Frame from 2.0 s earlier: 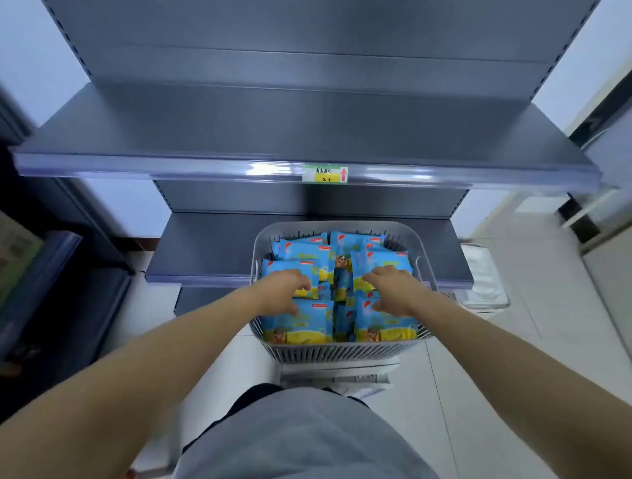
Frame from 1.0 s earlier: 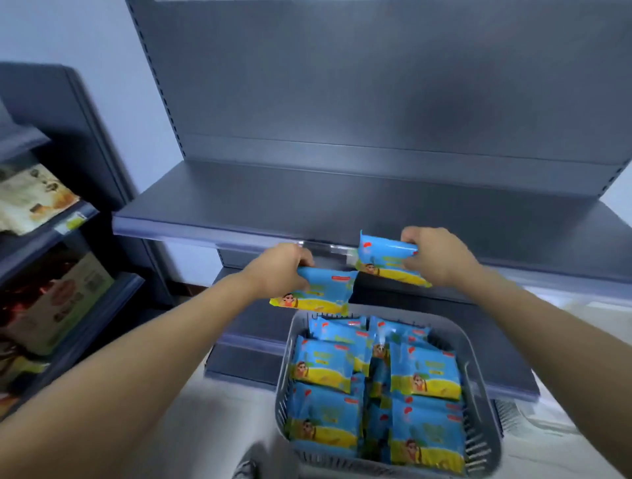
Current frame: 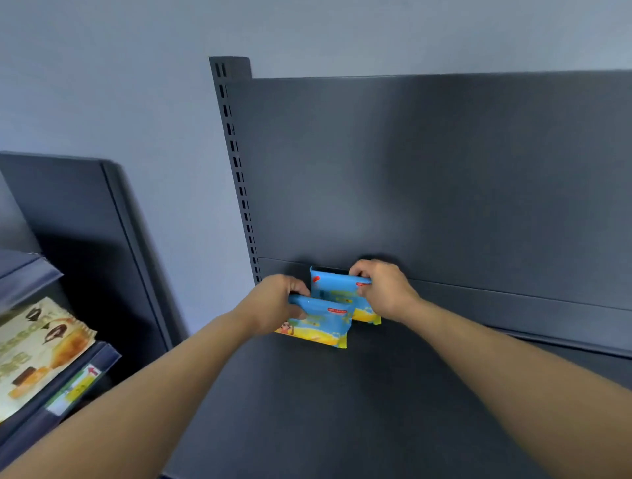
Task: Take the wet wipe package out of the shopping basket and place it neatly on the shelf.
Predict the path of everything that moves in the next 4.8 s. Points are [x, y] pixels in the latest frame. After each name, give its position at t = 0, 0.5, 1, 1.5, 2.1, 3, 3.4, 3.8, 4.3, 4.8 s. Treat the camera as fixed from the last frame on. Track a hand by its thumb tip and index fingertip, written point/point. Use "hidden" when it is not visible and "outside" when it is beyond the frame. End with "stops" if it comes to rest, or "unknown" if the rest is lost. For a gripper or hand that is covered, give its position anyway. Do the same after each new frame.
blue and yellow wet wipe pack: [318, 321] [327, 312] [330, 324] [337, 359] stops
blue and yellow wet wipe pack: hidden hidden hidden hidden hidden hidden hidden hidden outside [301, 398]
blue and yellow wet wipe pack: hidden hidden hidden hidden hidden hidden hidden outside [404, 414] [331, 344]
left hand: [301, 315]/[309, 305] [313, 300]/[319, 281] [326, 296]/[324, 265] [451, 332]/[455, 269] unknown
right hand: [363, 285]/[352, 279] [367, 277]/[349, 267] [379, 284]/[374, 268] [519, 345]/[544, 278] unknown

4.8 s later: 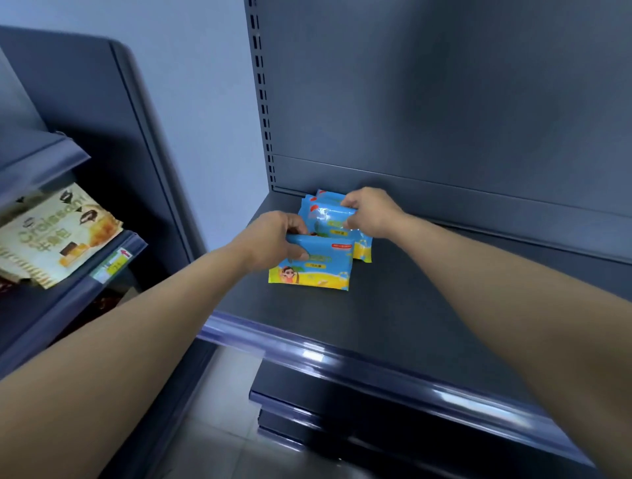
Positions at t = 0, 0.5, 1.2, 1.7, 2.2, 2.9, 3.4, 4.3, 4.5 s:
blue and yellow wet wipe pack: [314, 263] [331, 255] [326, 239] stops
blue and yellow wet wipe pack: outside outside outside outside outside outside outside [303, 301] [306, 284]
blue and yellow wet wipe pack: outside outside outside outside outside outside outside [340, 262] [337, 253]
left hand: [303, 257]/[305, 244] [329, 239]/[329, 215] [583, 296]/[597, 218] outside outside outside outside [285, 308]/[294, 295] [291, 287]/[298, 274]
right hand: [343, 224]/[342, 204] [381, 205]/[374, 187] [625, 295]/outside outside outside outside outside [353, 267]/[346, 245] [343, 252]/[340, 232]

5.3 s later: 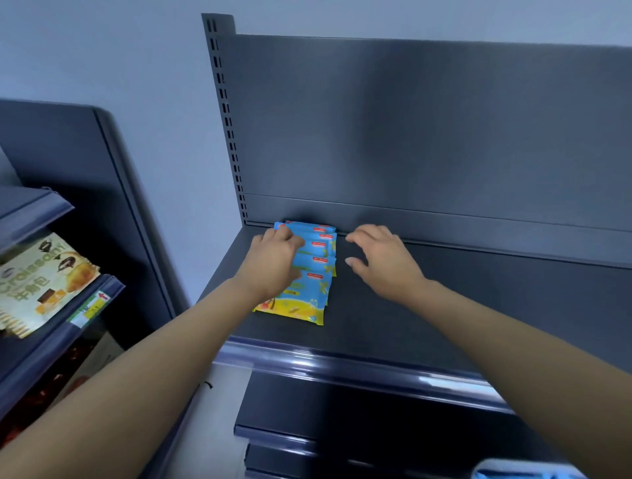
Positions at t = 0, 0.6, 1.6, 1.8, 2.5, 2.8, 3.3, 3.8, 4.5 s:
blue and yellow wet wipe pack: [299, 295] [301, 277] stops
blue and yellow wet wipe pack: outside outside outside outside outside outside [321, 324] [291, 305] [268, 291]
blue and yellow wet wipe pack: outside outside outside outside outside [614, 419] [417, 274] [370, 285] [316, 309]
left hand: [303, 268]/[302, 237] [537, 339]/[553, 281] outside outside outside outside [314, 315]/[319, 299] [286, 290]/[287, 281] [266, 271]/[268, 259]
right hand: [349, 254]/[346, 233] [563, 322]/[580, 276] outside outside outside/[609, 439] [611, 412]/[589, 375] [427, 272]/[416, 253] [373, 276]/[357, 265] [314, 301]/[307, 281]

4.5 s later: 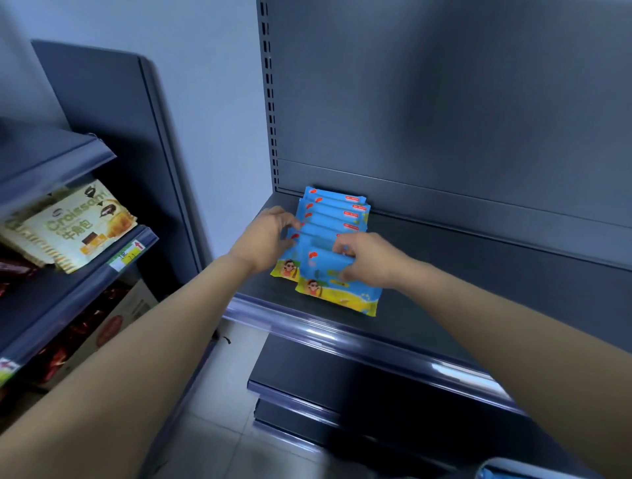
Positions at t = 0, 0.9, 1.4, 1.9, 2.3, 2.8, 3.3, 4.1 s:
blue and yellow wet wipe pack: [292, 259] [310, 238] stops
blue and yellow wet wipe pack: [339, 282] [323, 283] stops
blue and yellow wet wipe pack: outside outside outside outside outside [511, 323] [417, 258] [416, 239]
blue and yellow wet wipe pack: outside outside outside outside outside [525, 262] [418, 222] [425, 223]
left hand: [293, 239]/[296, 226] [519, 311]/[515, 276] outside outside/[511, 472] outside [484, 318]/[489, 310] [406, 250]/[404, 242] [417, 222]/[418, 199]
right hand: [338, 274]/[333, 254] [535, 310]/[543, 270] outside outside outside [578, 271]/[568, 253] [438, 217]/[434, 207] [469, 201]/[464, 189]

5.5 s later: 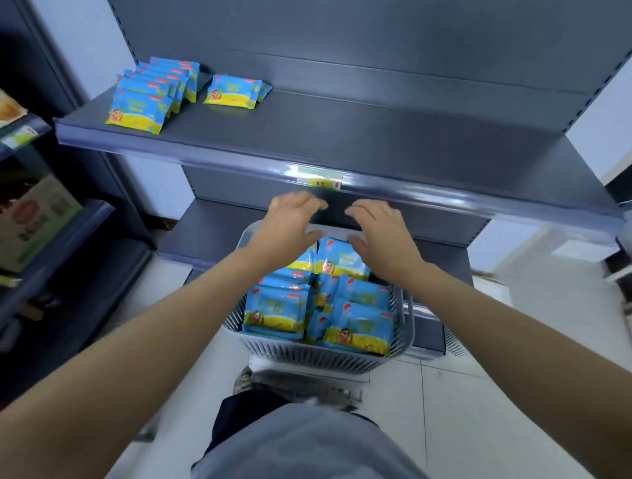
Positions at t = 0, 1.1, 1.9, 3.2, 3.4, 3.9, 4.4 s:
blue and yellow wet wipe pack: [275, 309] [276, 313] [216, 102] [222, 100] [209, 102] stops
blue and yellow wet wipe pack: [361, 293] [358, 294] [267, 87] [232, 87] stops
left hand: [324, 227]/[324, 199] [261, 305]/[263, 294] [207, 103]/[204, 91] [217, 81]/[221, 63] [225, 60]/[229, 39] [259, 53]/[260, 11] [303, 245]/[305, 221]
right hand: [350, 235]/[347, 209] [368, 288]/[364, 279] [270, 80]/[269, 63] [255, 61]/[257, 52] [258, 46]/[259, 28] [311, 55]/[309, 11] [351, 255]/[344, 234]

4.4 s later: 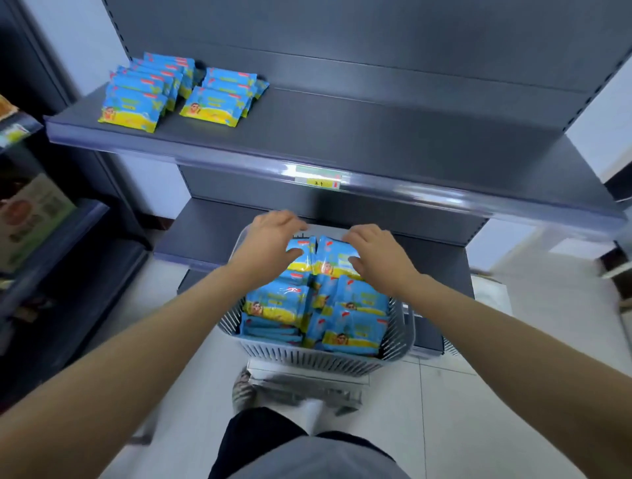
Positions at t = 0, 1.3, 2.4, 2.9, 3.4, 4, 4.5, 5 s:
blue and yellow wet wipe pack: [276, 301] [279, 304] [182, 122] [199, 117] [224, 127] [204, 118] stops
blue and yellow wet wipe pack: [359, 295] [341, 253] [217, 102] [213, 88] stops
left hand: [302, 246]/[304, 222] [265, 296]/[273, 273] [158, 110]/[153, 100] [179, 97]/[178, 89] [206, 103]/[208, 76] [256, 54]/[256, 8] [320, 201]/[324, 172] [284, 261]/[286, 239]
right hand: [351, 256]/[344, 235] [344, 250]/[342, 241] [223, 104]/[220, 91] [217, 89]/[217, 77] [244, 72]/[243, 64] [298, 51]/[299, 23] [358, 208]/[356, 186] [361, 269]/[355, 246]

